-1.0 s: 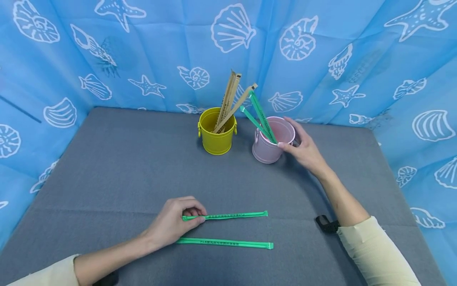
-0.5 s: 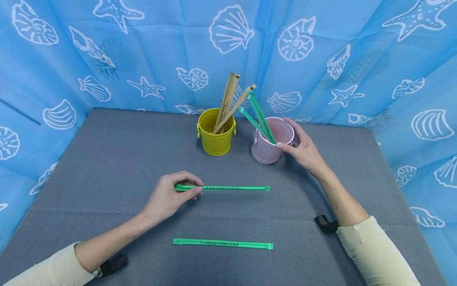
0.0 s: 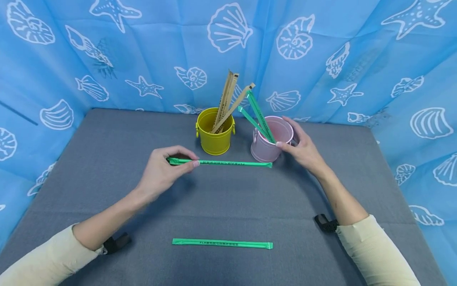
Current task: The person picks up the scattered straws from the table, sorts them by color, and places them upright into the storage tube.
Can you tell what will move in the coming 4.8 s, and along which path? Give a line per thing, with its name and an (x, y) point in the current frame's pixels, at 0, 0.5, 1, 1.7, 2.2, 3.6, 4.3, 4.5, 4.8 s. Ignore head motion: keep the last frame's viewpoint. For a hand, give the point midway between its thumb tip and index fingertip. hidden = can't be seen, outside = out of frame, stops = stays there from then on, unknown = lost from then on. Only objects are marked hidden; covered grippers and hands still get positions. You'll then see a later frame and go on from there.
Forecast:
green wrapped straw: (220, 163) (224, 132) (237, 127) (255, 124) (262, 124) hidden hidden hidden hidden
left hand: (202, 162) (207, 131) (224, 124) (251, 117) (261, 116) (227, 156) (219, 197) (215, 208) (213, 231)

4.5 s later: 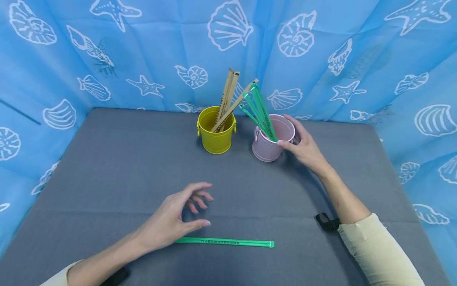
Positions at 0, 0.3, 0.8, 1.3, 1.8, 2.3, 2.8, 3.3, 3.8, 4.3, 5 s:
green wrapped straw: (224, 241) (224, 241) (224, 241) (228, 238) (234, 223) (226, 193) (227, 160) (231, 139) (237, 117) (247, 124) (262, 127)
left hand: (216, 207) (214, 230) (209, 243) (213, 239) (214, 221) (209, 190) (209, 157) (217, 131) (226, 109) (239, 114) (261, 121)

